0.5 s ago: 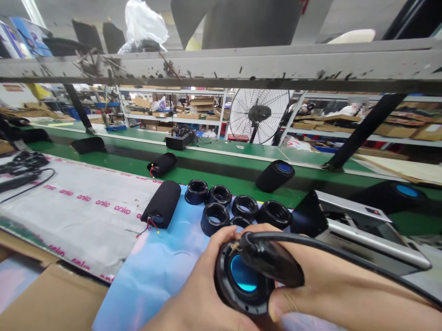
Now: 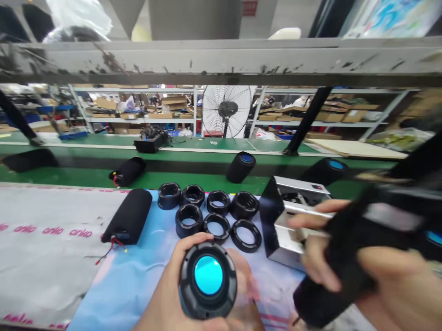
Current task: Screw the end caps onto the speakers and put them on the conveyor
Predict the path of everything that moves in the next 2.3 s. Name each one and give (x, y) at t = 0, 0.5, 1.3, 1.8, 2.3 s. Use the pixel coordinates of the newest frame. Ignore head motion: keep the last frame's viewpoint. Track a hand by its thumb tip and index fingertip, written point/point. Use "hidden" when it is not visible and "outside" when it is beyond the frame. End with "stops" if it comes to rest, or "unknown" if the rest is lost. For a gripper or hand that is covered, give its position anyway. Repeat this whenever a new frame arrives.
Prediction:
black speaker with shiny blue end disc: (208, 279) (288, 289) (292, 283) (300, 284) (295, 282)
black corded electric screwdriver: (356, 253) outside hidden hidden hidden
black ring end cap: (208, 279) (306, 286) (311, 282) (323, 283) (323, 284)
left hand: outside/(204, 241) (304, 281)/(272, 247) outside/(289, 248) outside/(303, 257) outside/(281, 241)
right hand: (335, 220)/(296, 207) outside/(407, 188) unknown

